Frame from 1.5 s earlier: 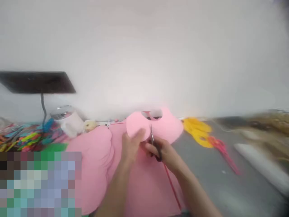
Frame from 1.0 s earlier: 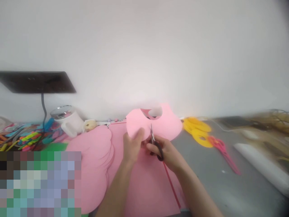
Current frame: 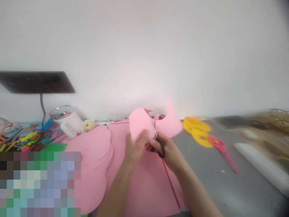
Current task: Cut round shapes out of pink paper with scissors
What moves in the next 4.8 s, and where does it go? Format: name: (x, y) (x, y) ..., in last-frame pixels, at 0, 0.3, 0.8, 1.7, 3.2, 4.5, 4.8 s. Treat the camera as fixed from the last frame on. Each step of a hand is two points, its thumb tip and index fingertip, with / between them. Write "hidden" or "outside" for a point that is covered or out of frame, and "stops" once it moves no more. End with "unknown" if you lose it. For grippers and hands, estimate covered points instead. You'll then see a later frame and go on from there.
left hand: (148, 131)/(144, 144) (148, 131)/(144, 143) (143, 128)/(143, 139) (146, 130)/(143, 141) (145, 131)/(144, 142) (145, 130)/(143, 138) (145, 131)/(141, 140)

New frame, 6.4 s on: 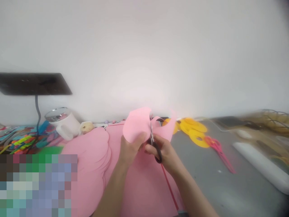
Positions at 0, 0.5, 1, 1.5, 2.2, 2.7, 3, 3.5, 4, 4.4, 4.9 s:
left hand: (144, 134)/(141, 140) (143, 134)/(140, 141) (144, 135)/(142, 136) (145, 135)/(141, 139) (144, 135)/(141, 141) (143, 133)/(138, 145) (143, 132)/(141, 139) (145, 134)/(144, 135) (145, 134)/(143, 141) (144, 134)/(140, 144) (144, 133)/(141, 140)

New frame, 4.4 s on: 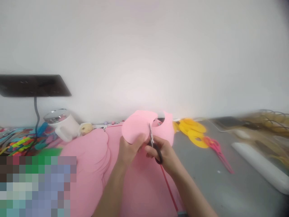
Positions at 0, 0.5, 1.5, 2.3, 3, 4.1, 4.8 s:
left hand: (143, 135)/(139, 145) (143, 134)/(140, 141) (144, 136)/(140, 146) (145, 135)/(143, 135) (144, 135)/(142, 141) (143, 134)/(142, 135) (143, 133)/(140, 144)

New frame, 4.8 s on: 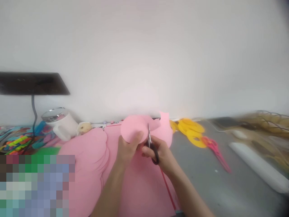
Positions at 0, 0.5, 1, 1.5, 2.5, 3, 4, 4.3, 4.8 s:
left hand: (142, 132)/(139, 143) (143, 134)/(139, 140) (144, 135)/(141, 140) (145, 136)/(140, 142) (141, 134)/(136, 145) (144, 138)/(138, 143) (140, 134)/(135, 147) (141, 133)/(137, 143) (144, 135)/(141, 140)
right hand: (139, 149)/(141, 146) (139, 150)/(143, 146) (139, 149)/(142, 146) (140, 148)/(141, 144) (140, 148)/(144, 148) (141, 148)/(147, 147) (140, 148)/(143, 147) (139, 149)/(142, 148) (141, 149)/(143, 146)

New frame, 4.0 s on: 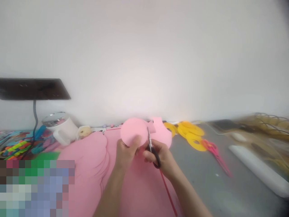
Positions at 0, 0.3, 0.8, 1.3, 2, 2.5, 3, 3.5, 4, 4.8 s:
left hand: (141, 138)/(135, 151) (142, 137)/(137, 147) (145, 139)/(141, 144) (144, 139)/(140, 147) (144, 138)/(139, 150) (142, 139)/(138, 151) (144, 140)/(140, 146) (142, 140)/(139, 149) (141, 138)/(136, 151) (142, 139)/(139, 144)

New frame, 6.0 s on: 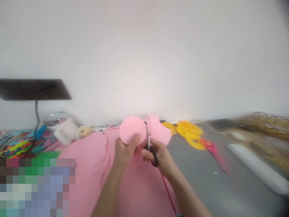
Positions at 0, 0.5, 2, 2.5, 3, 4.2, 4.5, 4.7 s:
black-handled scissors: (150, 147) (152, 147) (151, 148) (152, 148) (151, 148) (169, 137) (177, 141) (171, 143)
pink paper circle: (133, 130) (134, 132) (134, 133) (134, 132) (134, 132) (119, 128) (109, 129) (102, 132)
pink paper sheet with curved cutouts: (159, 131) (160, 131) (160, 131) (160, 131) (160, 131) (148, 136) (142, 138) (142, 138)
left hand: (140, 136)/(136, 149) (141, 138)/(138, 148) (141, 141)/(136, 148) (140, 138)/(136, 147) (140, 139)/(134, 150) (129, 130)/(129, 139) (121, 127)/(123, 140) (110, 127)/(121, 139)
right hand: (138, 151)/(141, 150) (140, 151)/(142, 148) (139, 151)/(146, 151) (140, 150)/(145, 150) (141, 149)/(145, 150) (158, 136)/(159, 139) (168, 136)/(171, 132) (160, 140)/(163, 129)

